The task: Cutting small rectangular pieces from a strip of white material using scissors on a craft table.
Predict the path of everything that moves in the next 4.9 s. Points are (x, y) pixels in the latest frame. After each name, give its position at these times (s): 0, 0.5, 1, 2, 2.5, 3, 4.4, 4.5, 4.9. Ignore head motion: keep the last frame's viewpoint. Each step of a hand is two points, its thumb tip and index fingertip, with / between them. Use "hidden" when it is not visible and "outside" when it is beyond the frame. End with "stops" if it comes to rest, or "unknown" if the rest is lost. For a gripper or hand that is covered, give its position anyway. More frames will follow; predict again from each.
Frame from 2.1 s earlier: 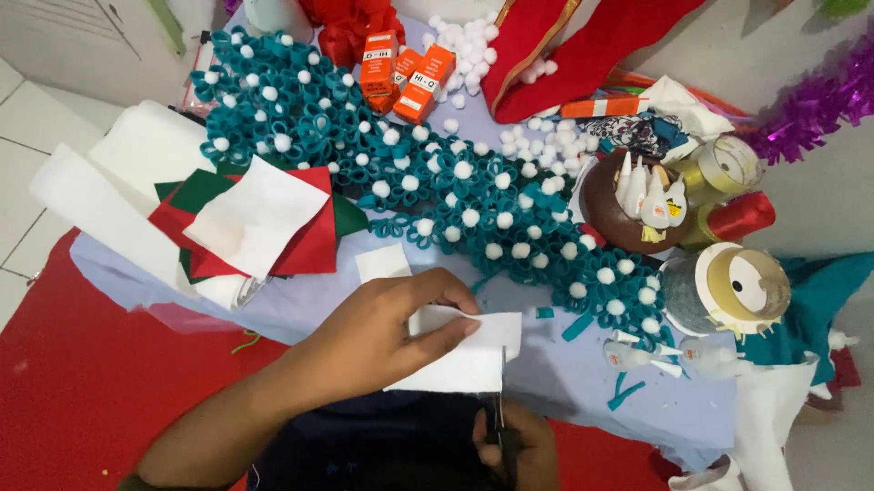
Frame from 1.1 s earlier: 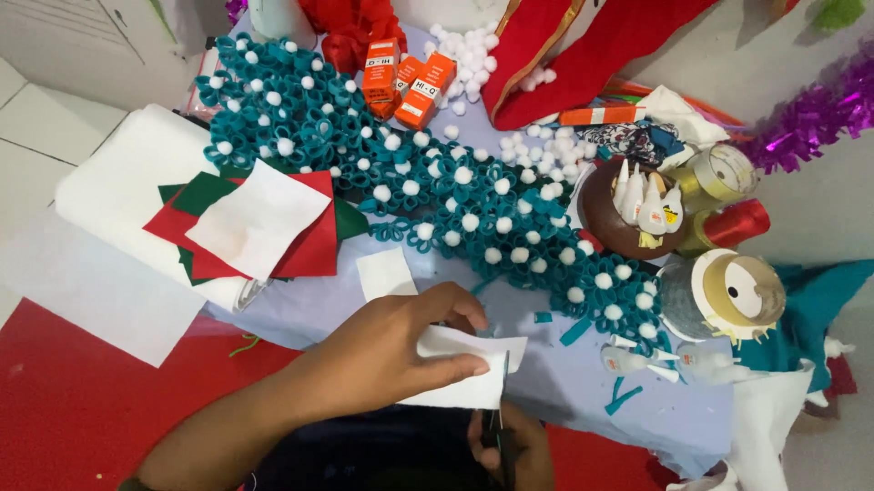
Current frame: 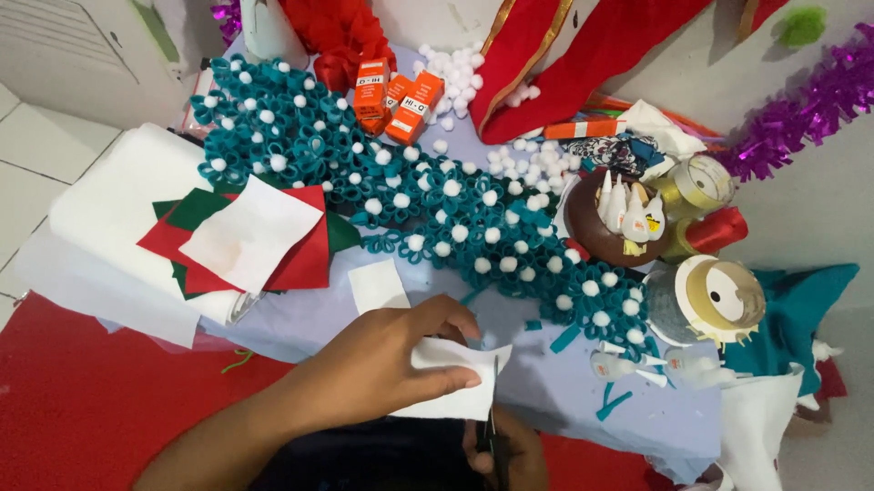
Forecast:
black-handled scissors: (492, 423) (487, 431) (492, 432) (493, 429) (497, 403) (488, 430) (505, 439) (507, 438) (511, 432)
white felt piece: (449, 379) (448, 383) (450, 391) (448, 392) (447, 367) (457, 323) (457, 371) (459, 371) (462, 366)
left hand: (471, 383)/(473, 337) (472, 384)/(472, 338) (472, 393)/(475, 344) (469, 394)/(476, 345) (471, 362)/(474, 320) (460, 325)/(481, 300) (459, 375)/(509, 322) stops
right hand: (471, 440)/(466, 446) (475, 456)/(454, 408) (483, 446)/(456, 425) (482, 447)/(456, 422) (489, 425)/(465, 411) (478, 451)/(459, 437) (493, 470)/(476, 466) (492, 469)/(476, 463) (500, 461)/(486, 470)

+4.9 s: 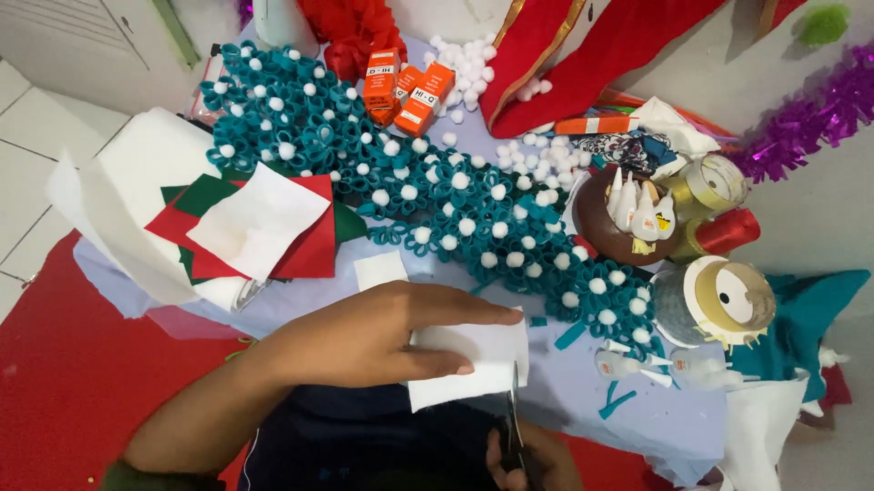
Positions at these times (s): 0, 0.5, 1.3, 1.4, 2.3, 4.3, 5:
right hand: (502, 456)/(488, 465) (480, 463)/(466, 456) (490, 461)/(493, 472) (498, 451)/(491, 468) (490, 447)/(475, 458) (512, 426)/(493, 451) (498, 446)/(478, 441)

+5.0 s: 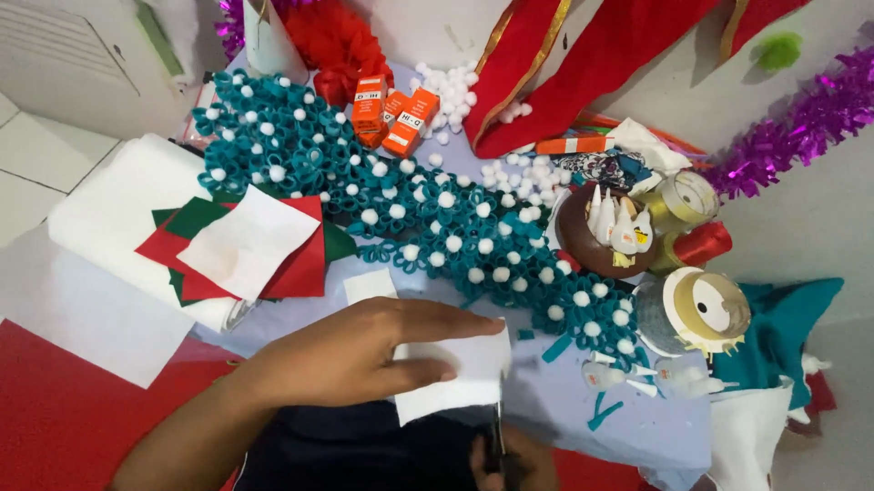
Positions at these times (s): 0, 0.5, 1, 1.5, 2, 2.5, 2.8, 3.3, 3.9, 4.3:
white felt piece: (452, 372) (446, 368) (447, 370) (446, 364) (446, 368) (447, 383) (448, 383) (443, 378) (446, 397) (446, 395)
left hand: (452, 369)/(500, 327) (444, 364)/(491, 325) (446, 367)/(493, 325) (445, 360)/(491, 319) (443, 364)/(491, 324) (447, 377)/(497, 336) (447, 380)/(499, 337) (444, 375)/(494, 331) (445, 389)/(496, 347) (447, 390)/(496, 347)
right hand: (489, 462)/(470, 458) (459, 467)/(465, 479) (467, 475)/(473, 480) (480, 471)/(484, 488) (470, 447)/(463, 473) (464, 469)/(461, 476) (471, 465)/(471, 477) (478, 473)/(476, 483) (479, 468)/(460, 467) (481, 471)/(470, 473)

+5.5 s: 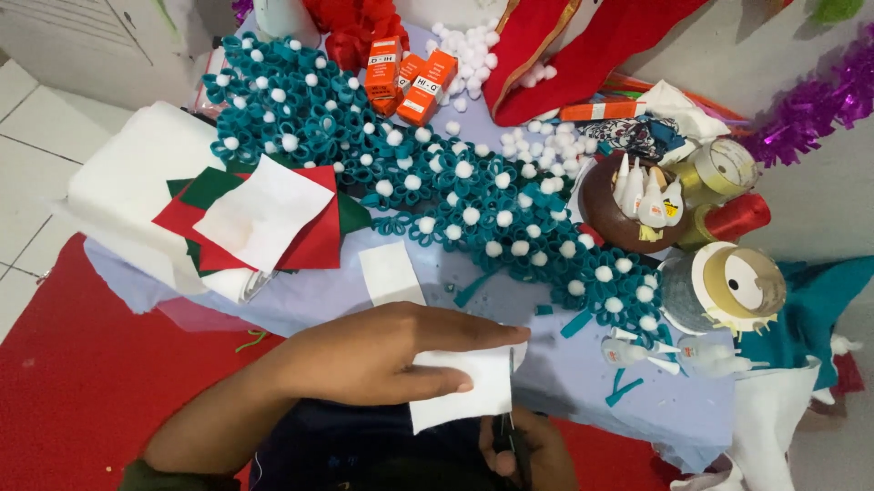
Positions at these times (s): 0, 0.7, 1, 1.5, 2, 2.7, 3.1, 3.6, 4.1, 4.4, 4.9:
black-handled scissors: (508, 417) (504, 426) (504, 426) (501, 420) (501, 420) (513, 379) (494, 373) (519, 378) (504, 389) (486, 421) (486, 418)
white felt piece: (463, 387) (461, 390) (459, 391) (461, 380) (454, 390) (463, 331) (429, 319) (456, 375) (447, 356) (445, 340) (441, 321)
left hand: (465, 381)/(522, 335) (466, 385)/(522, 333) (463, 392)/(522, 329) (486, 355)/(508, 305) (482, 366)/(507, 311) (483, 312)/(502, 263) (441, 294)/(451, 259) (461, 356)/(457, 304) (451, 377)/(470, 347) (453, 364)/(468, 323) (449, 347)/(462, 299)
right hand: (499, 449)/(483, 443) (495, 444)/(467, 421) (493, 415)/(479, 410) (480, 443)/(477, 440) (492, 448)/(471, 426) (509, 390)/(482, 392) (522, 372)/(464, 404) (482, 381)/(481, 375) (491, 410)/(472, 382) (481, 446)/(453, 447) (477, 441)/(460, 447)

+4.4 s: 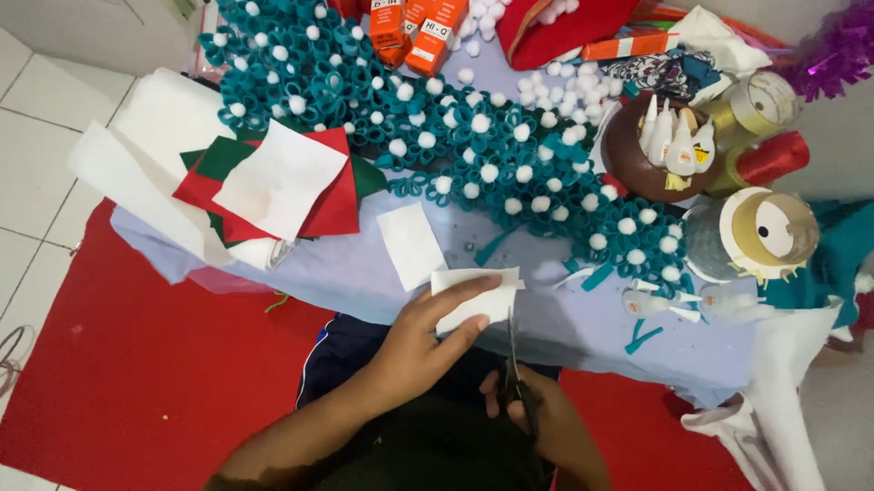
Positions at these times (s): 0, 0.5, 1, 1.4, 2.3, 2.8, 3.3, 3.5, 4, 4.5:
white felt piece: (474, 299) (470, 280) (481, 283) (490, 289) (477, 294) (490, 297) (488, 297) (487, 296) (481, 291) (484, 298)
left hand: (482, 321)/(496, 281) (479, 306)/(489, 258) (489, 310)/(498, 259) (497, 317)/(508, 268) (487, 321)/(495, 275) (499, 325)/(506, 279) (497, 324)/(504, 275) (495, 323)/(503, 275) (492, 320)/(497, 269) (491, 326)/(500, 277)
right hand: (511, 395)/(483, 394) (507, 390)/(489, 394) (511, 391)/(492, 393) (518, 395)/(494, 394) (510, 389)/(491, 394) (516, 391)/(498, 395) (518, 392)/(502, 396) (515, 390)/(501, 396) (514, 388)/(504, 400) (514, 397)/(492, 400)

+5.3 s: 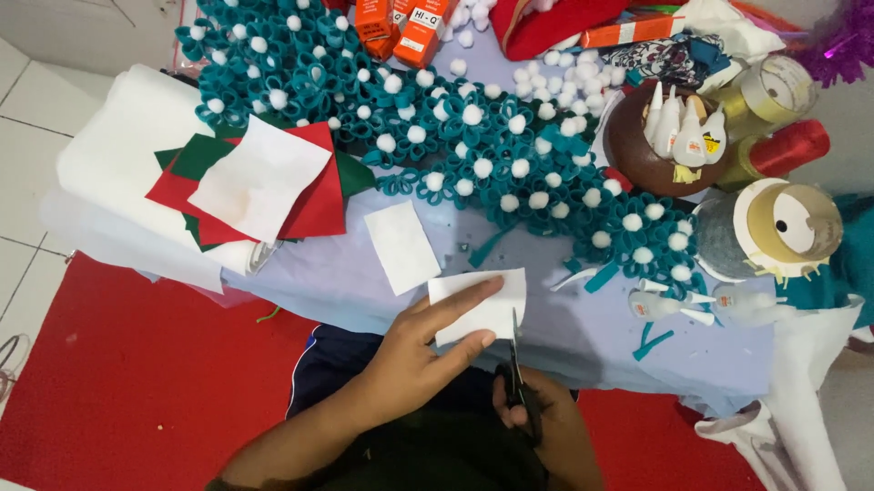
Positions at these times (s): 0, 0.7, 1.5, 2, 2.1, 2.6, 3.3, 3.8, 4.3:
white felt piece: (477, 307) (480, 312) (478, 313) (480, 322) (481, 325) (484, 332) (486, 333) (491, 319) (474, 284)
left hand: (486, 337)/(496, 283) (487, 342)/(497, 285) (488, 345)/(497, 285) (490, 353)/(501, 289) (492, 354)/(504, 292) (493, 361)/(508, 298) (498, 363)/(514, 298) (499, 349)/(513, 286) (484, 311)/(492, 250)
right hand: (512, 399)/(500, 414) (509, 405)/(493, 409) (511, 394)/(499, 409) (511, 402)/(490, 403) (512, 400)/(492, 403) (517, 395)/(490, 395) (521, 398)/(494, 400) (515, 370)/(502, 382) (496, 395)/(482, 391)

